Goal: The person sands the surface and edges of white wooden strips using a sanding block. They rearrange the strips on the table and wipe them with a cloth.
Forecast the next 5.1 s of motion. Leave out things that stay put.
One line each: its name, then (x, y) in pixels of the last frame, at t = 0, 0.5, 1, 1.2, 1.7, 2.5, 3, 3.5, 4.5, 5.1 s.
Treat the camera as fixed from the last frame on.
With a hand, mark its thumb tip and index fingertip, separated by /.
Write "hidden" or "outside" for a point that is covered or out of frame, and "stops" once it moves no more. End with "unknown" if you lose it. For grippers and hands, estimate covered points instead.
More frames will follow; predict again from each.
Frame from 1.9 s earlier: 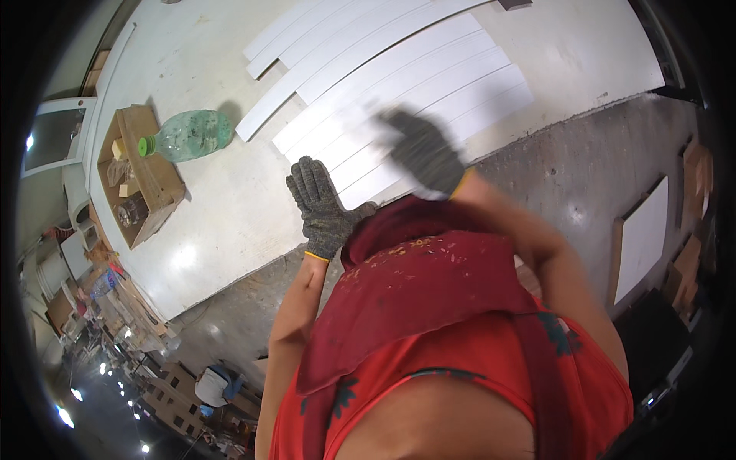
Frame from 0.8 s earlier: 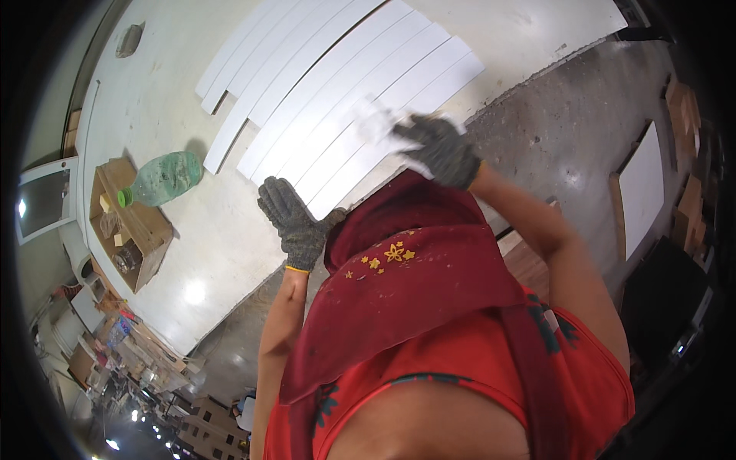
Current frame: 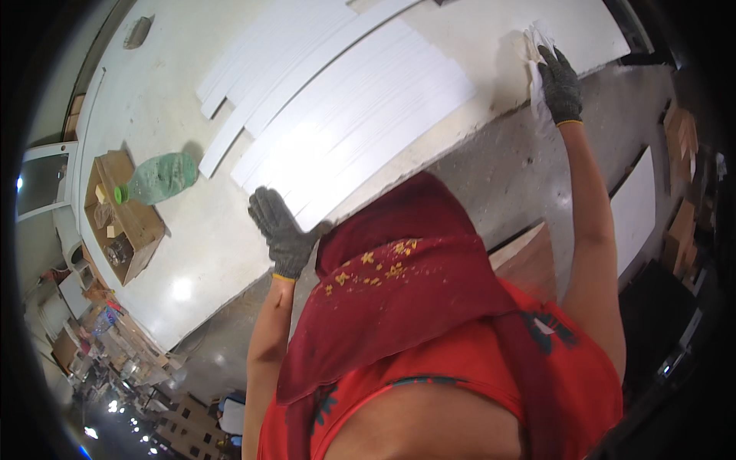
white cloth: (537, 78) (531, 64) stops
dark sanding block: hidden outside (395, 119) (390, 127) (383, 147) (362, 139) (354, 10) outside outside outside
white wooden strip: (375, 135) (375, 135) (375, 135) (375, 135) (375, 135) (375, 135) (375, 135) (375, 135) (375, 135) (355, 143)
white wooden strip: (357, 121) (357, 121) (357, 121) (357, 121) (357, 121) (357, 121) (357, 121) (357, 121) (357, 121) (340, 128)
white wooden strip: (342, 106) (342, 106) (342, 106) (342, 106) (342, 106) (342, 106) (342, 106) (342, 106) (342, 106) (325, 114)
white wooden strip: (325, 93) (325, 93) (325, 93) (325, 93) (325, 93) (325, 93) (325, 93) (325, 93) (325, 93) (307, 100)
right hand: (537, 66)/(537, 48) outside (436, 150)/(430, 123) (436, 155)/(421, 130) (437, 162)/(420, 136) (437, 149)/(418, 122) (410, 36)/(408, 11) (365, 12)/outside (460, 92)/(458, 58) (451, 112)/(439, 67)

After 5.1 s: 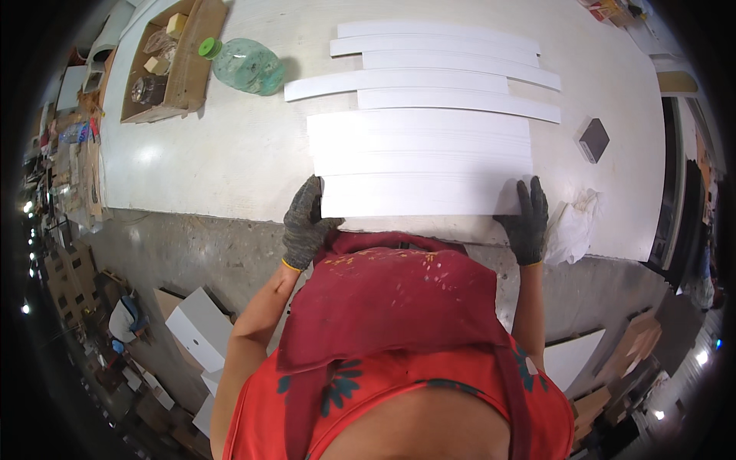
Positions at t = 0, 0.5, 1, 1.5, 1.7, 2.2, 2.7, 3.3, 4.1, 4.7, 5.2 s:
white cloth: (573, 229) (573, 229) (572, 220) (550, 214) (379, 165) (559, 240) (547, 216) (573, 268) (585, 228) stops
dark sanding block: (593, 140) (593, 140) (593, 140) (593, 140) (593, 140) (593, 140) (593, 140) (593, 140) (593, 140) (593, 140) (569, 131)
green plastic bottle: (246, 66) (246, 66) (246, 66) (246, 66) (246, 66) (246, 66) (248, 39) (253, 3) stops
white wooden strip: (425, 205) (436, 152) (441, 152) (459, 143) (464, 140) (466, 141) (466, 141) (466, 141) (461, 143) (435, 167) (420, 163)
white wooden strip: (425, 184) (434, 131) (439, 131) (461, 126) (468, 122) stops
white wooden strip: (423, 162) (430, 113) (430, 110) (434, 99) (437, 92) stops
white wooden strip: (422, 141) (429, 93) (428, 90) (433, 82) (438, 74) stops
white wooden strip: (420, 120) (427, 73) (427, 71) (436, 64) (439, 57) stops
white wooden strip: (462, 101) (470, 59) (468, 60) (479, 58) stops
white wooden strip: (397, 79) (405, 38) (403, 37) (413, 26) (416, 20) stops
white wooden strip: (466, 63) (471, 29) (471, 30) (477, 27) stops
white wooden strip: (437, 45) (441, 11) (450, 1) stops
left hand: (339, 217)/(319, 180) (333, 140)/(316, 114) (348, 172)/(323, 134) (367, 141)/(343, 100) (356, 124)/(351, 91) (303, 114)/(265, 102) (277, 45)/(236, 44) (272, 72)/(250, 59) (350, 140)/(339, 114) (315, 166)/(317, 145) (284, 167)/(281, 140)
right hand: (499, 215)/(522, 182) (511, 166)/(536, 136) (565, 202)/(587, 197) (556, 199)/(571, 193) (392, 181)/(387, 158) (568, 236)/(578, 230) (551, 217)/(569, 212) (582, 264)/(589, 265) (542, 173)/(557, 166) (527, 184)/(534, 167) (559, 110)/(570, 106)

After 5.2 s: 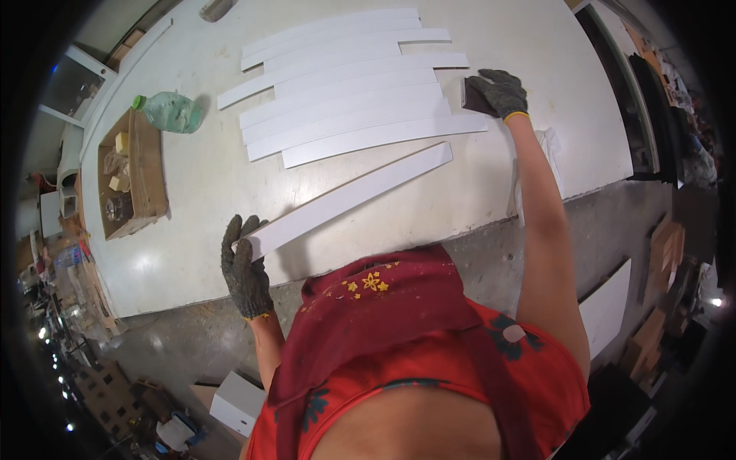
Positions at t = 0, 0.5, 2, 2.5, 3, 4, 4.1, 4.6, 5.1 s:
dark sanding block: (481, 97) (484, 100) (490, 89) (273, 213) (403, 155) (435, 163) (484, 162) (437, 168) (290, 194)
white wooden strip: (354, 193) (344, 197) (337, 200) (384, 175) (327, 189) (342, 202) (347, 195) (302, 189) (214, 215)
left hand: (241, 240)/(235, 219) (234, 243)/(226, 223) (259, 247)/(236, 217) (270, 223)/(252, 203) (243, 235)/(225, 216) (250, 253)/(239, 248) (247, 248)/(235, 239) (228, 217)/(242, 193) (168, 236)/(178, 188)
right hand: (473, 82)/(483, 72) (548, 73)/(542, 66) (501, 99)/(498, 72) (313, 229)/(271, 199) (395, 175)/(396, 146) (434, 178)/(428, 153) (477, 173)/(481, 152) (436, 183)/(443, 155) (313, 208)/(292, 177)

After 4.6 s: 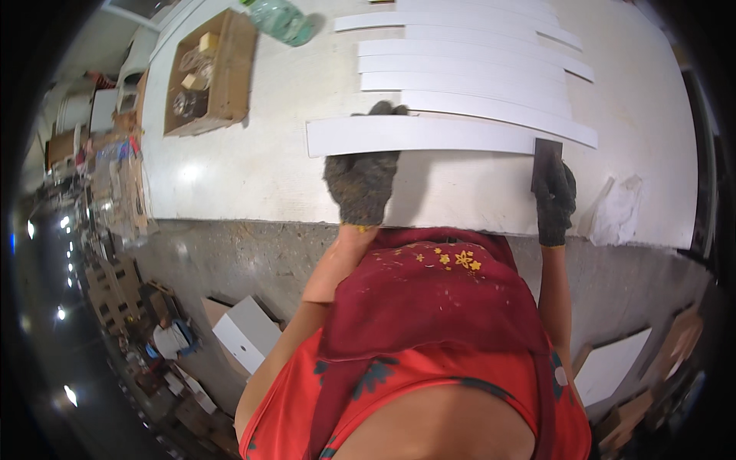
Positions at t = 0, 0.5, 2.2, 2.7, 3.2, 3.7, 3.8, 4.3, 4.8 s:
dark sanding block: (547, 164) (414, 133) (281, 190) (264, 217) (257, 222) (269, 226) (297, 220) (404, 191) (295, 196)
white wooden strip: (431, 133) (331, 125) (297, 176) (263, 180) hidden hidden hidden (338, 174) hidden
left hand: (332, 136)/(358, 115) (257, 135)/(287, 86) (299, 178)/(287, 146) (288, 189)/(266, 148) (292, 191)/(273, 149) (311, 183)/(286, 136) (324, 184)/(302, 132) (281, 169)/(294, 127) (342, 185)/(298, 145)
right hand: (539, 178)/(554, 154) (427, 158)/(422, 117) (327, 213)/(271, 176) (325, 238)/(255, 209) (318, 250)/(243, 229) (336, 257)/(256, 245) (360, 248)/(284, 240) (438, 222)/(398, 195) (332, 226)/(278, 203)

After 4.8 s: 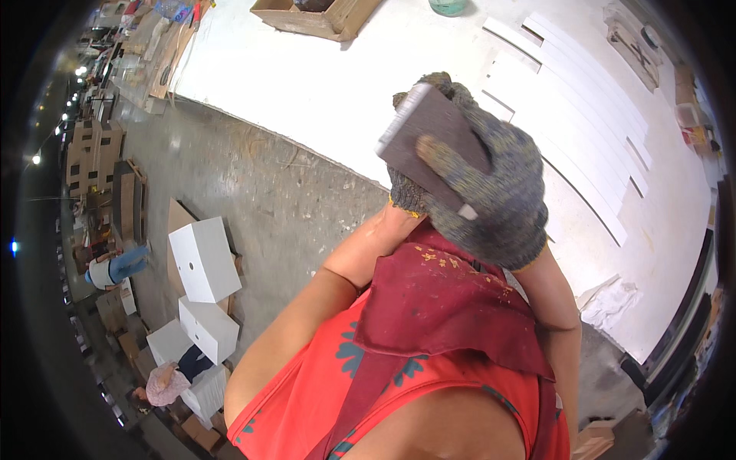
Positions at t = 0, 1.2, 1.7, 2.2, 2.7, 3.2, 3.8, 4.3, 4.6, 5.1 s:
dark sanding block: (431, 144) (505, 125) (518, 124) (541, 128) (546, 88) (527, 136) (507, 119) (521, 136) (524, 141) (579, 240)
white wooden strip: hidden (445, 127) (475, 154) (493, 155) (515, 166) (466, 130) (453, 145) (453, 134) (478, 148) (510, 170)
left hand: (468, 162)/(447, 99) (481, 163)/(477, 111) (502, 190)/(499, 135) (514, 184)/(507, 139) (498, 168)/(487, 117) (486, 177)/(488, 124) (487, 183)/(494, 126) (494, 186)/(492, 133) (480, 179)/(472, 123) (459, 136)/(453, 102)
right hand: (438, 193)/(422, 140) (493, 170)/(517, 109) (521, 180)/(516, 122) (536, 177)/(549, 120) (530, 142)/(559, 75) (523, 185)/(529, 130) (518, 182)/(515, 122) (528, 189)/(523, 138) (514, 197)/(520, 141) (568, 243)/(587, 229)

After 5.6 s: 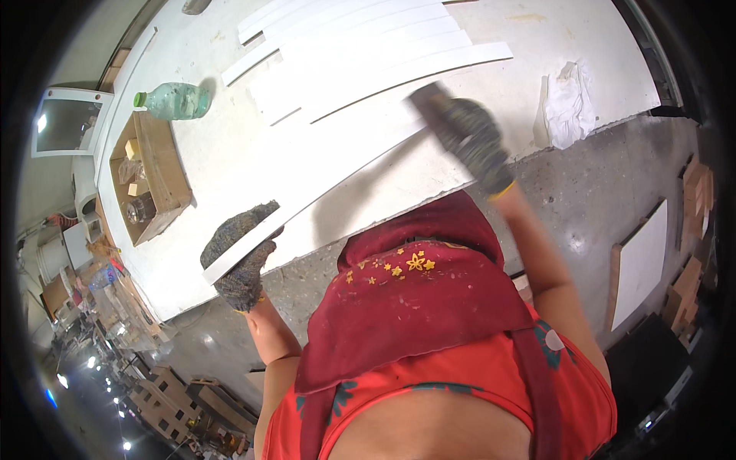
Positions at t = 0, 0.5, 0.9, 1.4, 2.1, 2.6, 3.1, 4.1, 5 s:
dark sanding block: (437, 113) (239, 238) (421, 119) (317, 167) (445, 108) (349, 170) (433, 108) (403, 116) (323, 180)
white wooden strip: (328, 178) (363, 157) (300, 201) (297, 202) (317, 180) (313, 206) (305, 200) (310, 193) (309, 224)
left hand: (274, 239)/(255, 207) (250, 238)/(228, 225) (284, 235)/(265, 221) (287, 230)/(264, 214) (258, 241)/(239, 235) (260, 257)/(254, 257) (290, 258)/(236, 216) (299, 232)/(275, 215) (296, 276)/(270, 265)
right hand: (431, 131)/(427, 99) (279, 271)/(234, 240) (427, 138)/(419, 101) (335, 182)/(298, 174) (442, 117)/(440, 93) (367, 190)/(344, 170) (435, 121)/(433, 93) (406, 126)/(390, 108) (346, 206)/(314, 174)

